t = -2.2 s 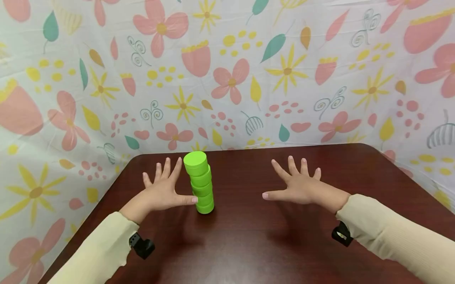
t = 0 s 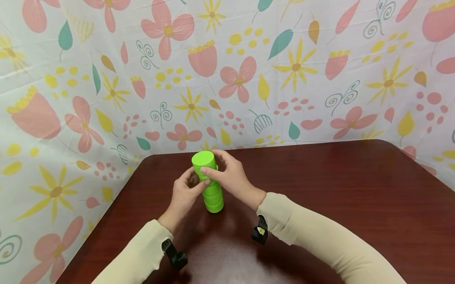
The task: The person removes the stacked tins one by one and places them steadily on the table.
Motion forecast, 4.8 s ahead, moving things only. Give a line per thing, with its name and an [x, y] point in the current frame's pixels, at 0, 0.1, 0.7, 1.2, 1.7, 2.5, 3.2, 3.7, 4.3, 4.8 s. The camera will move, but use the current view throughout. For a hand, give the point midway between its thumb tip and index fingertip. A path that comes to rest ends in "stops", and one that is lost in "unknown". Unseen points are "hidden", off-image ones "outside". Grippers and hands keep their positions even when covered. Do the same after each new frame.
round green tin: [204, 163] [204, 163] [205, 163] [209, 159] [224, 158] [236, 173] [241, 184] [245, 188] [249, 193] [248, 196]
right hand: [213, 159] [213, 160] [214, 159] [218, 156] [233, 156] [246, 172] [250, 183] [253, 187] [257, 191] [257, 194]

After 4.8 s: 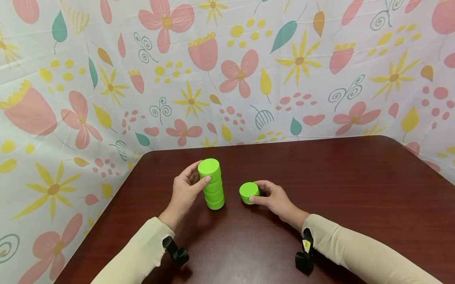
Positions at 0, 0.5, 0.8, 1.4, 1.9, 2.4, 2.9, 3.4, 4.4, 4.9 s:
left hand: [214, 169] [214, 169] [214, 169] [214, 169] [214, 169] [215, 170] [214, 170] [212, 175] [214, 180] [216, 180]
right hand: [258, 192] [258, 192] [259, 194] [261, 195] [261, 196] [261, 196] [262, 189] [253, 182] [222, 168] [218, 167]

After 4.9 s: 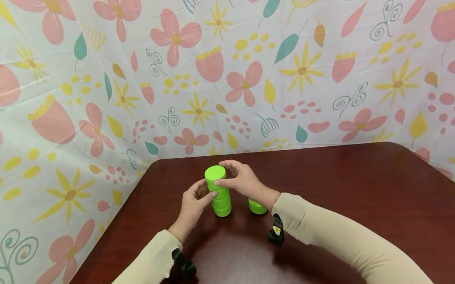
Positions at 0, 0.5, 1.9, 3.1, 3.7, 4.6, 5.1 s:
round green tin: [215, 177] [215, 177] [229, 170] [253, 174] [263, 179] [276, 190] [279, 193]
right hand: [224, 172] [224, 172] [237, 166] [262, 171] [272, 177] [284, 187] [288, 190]

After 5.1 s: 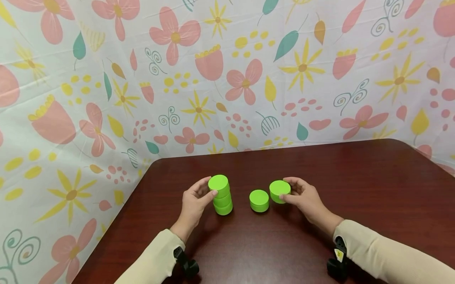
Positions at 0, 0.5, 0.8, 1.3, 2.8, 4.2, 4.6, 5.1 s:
right hand: [289, 188] [289, 193] [290, 194] [289, 196] [282, 173] [229, 181] stops

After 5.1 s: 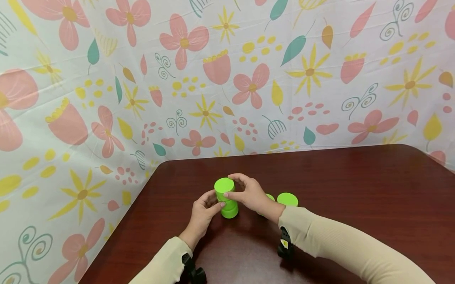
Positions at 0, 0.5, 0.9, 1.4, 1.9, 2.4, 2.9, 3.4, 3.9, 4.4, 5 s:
round green tin: [225, 189] [224, 189] [226, 186] [241, 181] [262, 179] [282, 181] [296, 185] [309, 190] [312, 197] [312, 201] [311, 203]
right hand: [233, 185] [233, 185] [234, 182] [249, 177] [271, 175] [291, 177] [306, 182] [319, 187] [321, 193] [321, 196] [320, 198]

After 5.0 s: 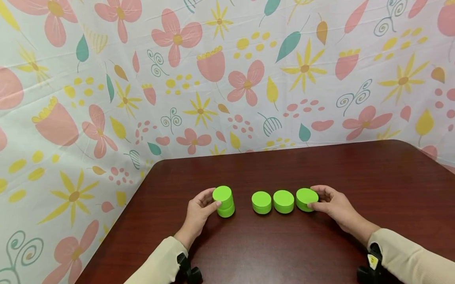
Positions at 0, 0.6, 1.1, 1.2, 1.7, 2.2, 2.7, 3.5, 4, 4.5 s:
right hand: [316, 195] [315, 195] [315, 176] [310, 169] [263, 168] [237, 188] [231, 192] [230, 193] [230, 193] [232, 188]

